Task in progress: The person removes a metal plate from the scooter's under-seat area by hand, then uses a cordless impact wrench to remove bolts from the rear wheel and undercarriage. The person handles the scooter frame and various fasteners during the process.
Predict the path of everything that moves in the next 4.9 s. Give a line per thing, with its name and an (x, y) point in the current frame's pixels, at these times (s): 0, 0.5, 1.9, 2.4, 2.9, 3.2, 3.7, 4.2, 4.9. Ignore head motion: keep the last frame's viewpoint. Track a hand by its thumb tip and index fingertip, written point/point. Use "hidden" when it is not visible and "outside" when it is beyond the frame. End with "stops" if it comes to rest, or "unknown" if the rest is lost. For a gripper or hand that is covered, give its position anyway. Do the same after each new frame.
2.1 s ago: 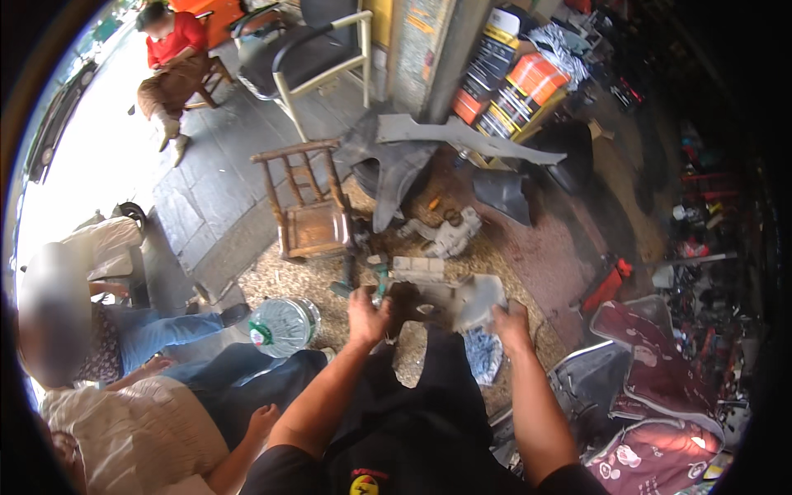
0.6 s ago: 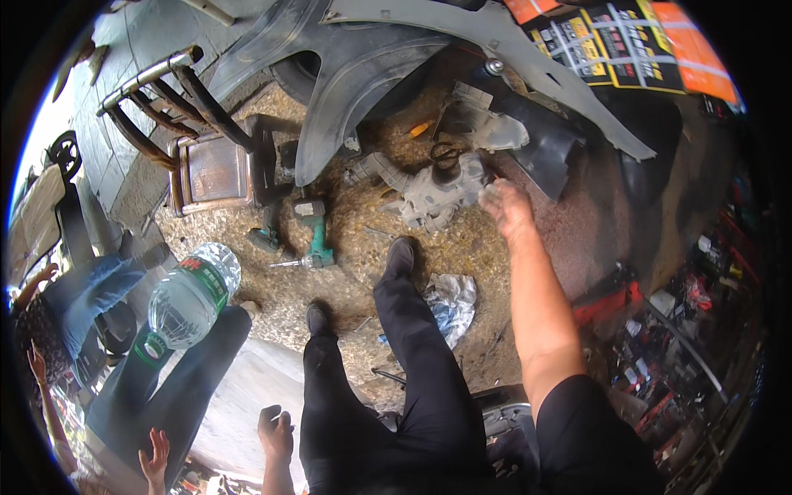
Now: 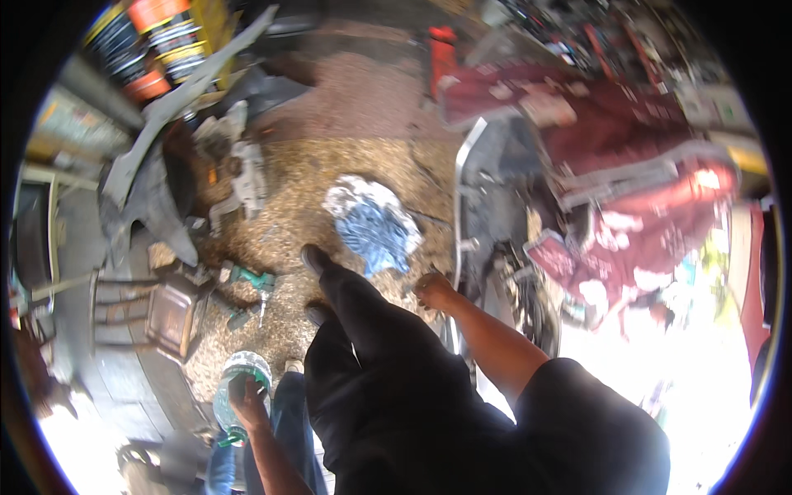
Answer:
left hand: (249, 378)/(247, 374) (318, 380)/(316, 373) (407, 344)/(402, 339) (422, 358)/(417, 355) (412, 369)/(406, 364) (408, 368)/(402, 364) (397, 370)/(388, 368) (382, 384)/(379, 380) (417, 374)/(412, 371)
right hand: (413, 289)/(414, 293) (444, 349)/(443, 343) (509, 379)/(508, 372) (523, 359)/(523, 351) (513, 351)/(510, 350) (515, 345)/(508, 350) (516, 345)/(511, 355) (518, 344)/(512, 352) (516, 344)/(510, 348)

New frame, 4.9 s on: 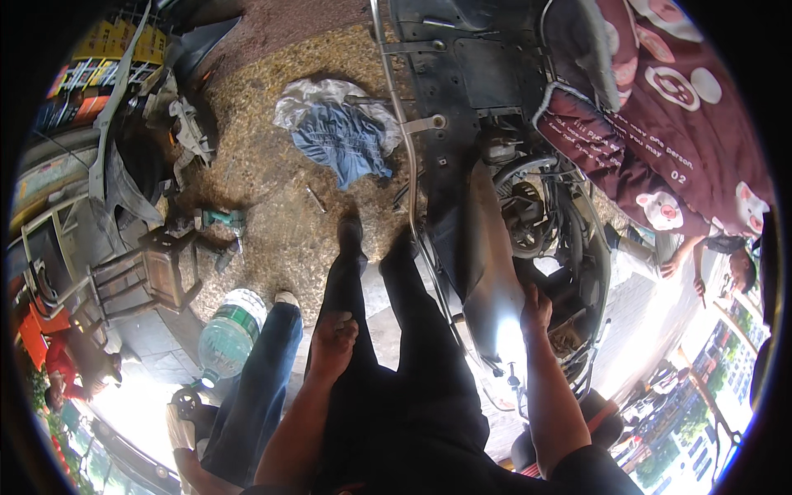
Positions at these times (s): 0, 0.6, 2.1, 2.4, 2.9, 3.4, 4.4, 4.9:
left hand: (350, 324)/(348, 319) (373, 312)/(371, 307) (308, 322)/(303, 317) (283, 342)/(281, 336) (213, 341)/(218, 335) (212, 346)/(221, 343) (238, 340)/(248, 334) (266, 317)/(273, 310)
right hand: (532, 284)/(527, 287) (573, 293)/(563, 299) (548, 238)/(549, 239) (463, 200)/(470, 207) (320, 165)/(333, 163) (247, 125)/(264, 126) (124, 176)/(133, 164) (116, 217)/(124, 200)

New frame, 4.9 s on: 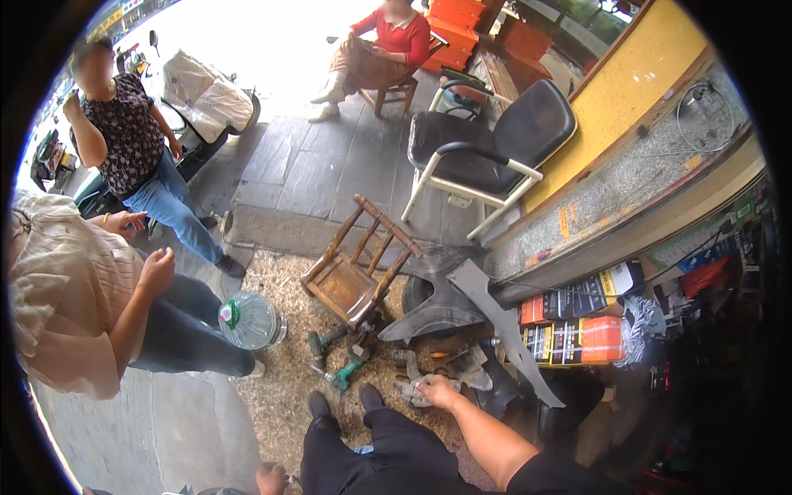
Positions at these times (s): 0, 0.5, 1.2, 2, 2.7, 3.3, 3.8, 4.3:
left hand: (275, 464)/(276, 464) (303, 490)/(306, 490) outside outside outside outside outside outside
right hand: (414, 384)/(420, 386) (415, 374)/(420, 374) (401, 335)/(407, 330) (456, 426)/(462, 419) (443, 404)/(449, 403) (430, 419)/(435, 415) (425, 416)/(430, 414) (446, 417)/(451, 414)

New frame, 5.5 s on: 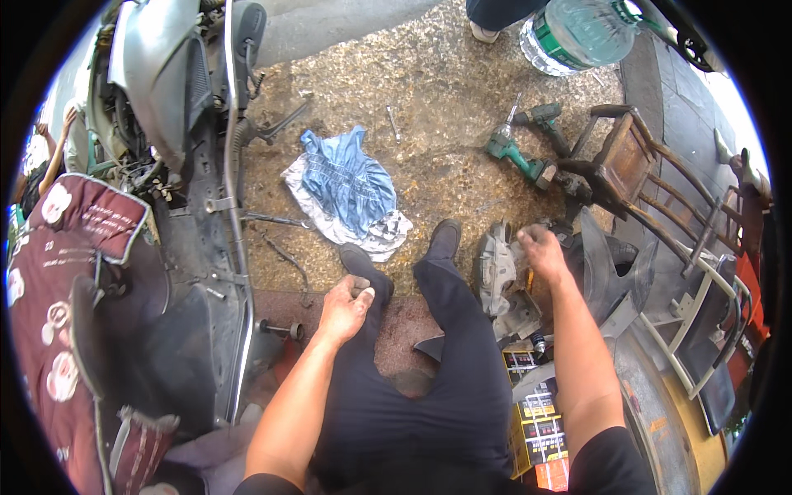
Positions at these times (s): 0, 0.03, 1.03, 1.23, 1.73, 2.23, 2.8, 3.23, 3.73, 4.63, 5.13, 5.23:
green cordless impact wrench: (519, 157) (519, 157) (530, 138) (521, 140) (385, 140) (280, 139) (340, 163) (365, 159) (385, 170) (340, 180) stops
steel socket extension bar: hidden hidden hidden hidden hidden hidden hidden (222, 174) (273, 169) hidden hidden hidden
left hand: (370, 291)/(366, 287) (370, 285)/(365, 280) (328, 199)/(321, 188) (245, 224)/(239, 218) unknown
right hand: (522, 235)/(525, 238) (519, 227)/(522, 229) (532, 151)/(538, 132) (526, 156)/(530, 132) (405, 159)/(397, 135) (280, 169)/(266, 142) (326, 172)/(322, 161) (355, 160)/(347, 153) (372, 168)/(369, 164) (324, 189)/(325, 183) stops

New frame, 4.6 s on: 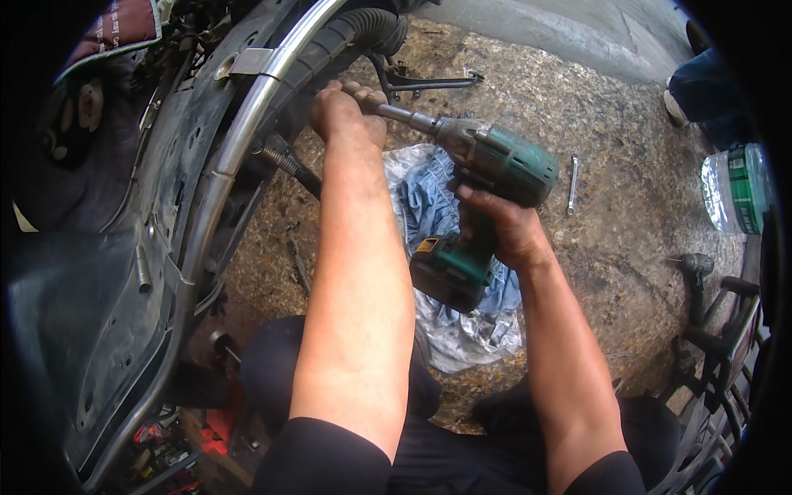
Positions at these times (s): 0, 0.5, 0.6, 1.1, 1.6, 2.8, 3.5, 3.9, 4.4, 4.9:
green cordless impact wrench: (485, 198) (492, 189) (493, 189) (512, 202) (524, 231) (527, 239) (505, 236) (502, 240) (501, 247) (499, 247)
steel socket extension bar: hidden hidden hidden (348, 95) (397, 110) (443, 151) (421, 153) (416, 163) stops
left hand: (333, 84)/(339, 83) (332, 73)/(334, 77) (327, 77)/(333, 79) (315, 89)/(332, 83) (359, 96)/(363, 99) (408, 150)/(404, 150) (273, 169)/(283, 164) (346, 185)/(340, 182) (350, 175)/(341, 164) (343, 161)/(337, 151)
right hand: (462, 191)/(461, 186) (464, 185)/(471, 184) (467, 186)/(472, 184) (495, 193)/(495, 189) (525, 206)/(505, 209) (523, 220)/(509, 229) (500, 214)/(489, 224) (496, 221)/(485, 231) (496, 229)/(486, 239) (494, 230)/(484, 239)

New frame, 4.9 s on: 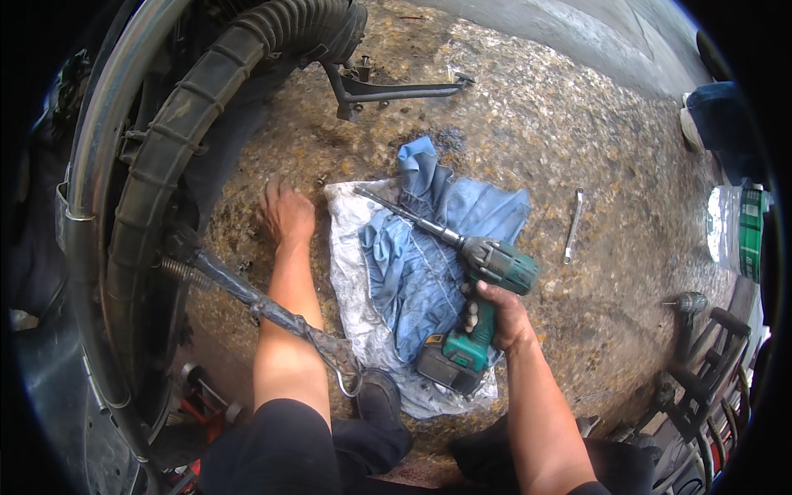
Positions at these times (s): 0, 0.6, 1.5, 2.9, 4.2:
green cordless impact wrench: (483, 303) (481, 297) (459, 284) (468, 290) (470, 285)
left hand: (299, 187)/(291, 174) (291, 168)/(292, 168) (230, 154)/(194, 153) (307, 199)/(234, 170) (316, 203)/(253, 167)
right hand: (479, 284)/(465, 290) (474, 277)/(471, 285) (464, 260)/(463, 270) (472, 267)/(467, 278) (476, 267)/(474, 272)

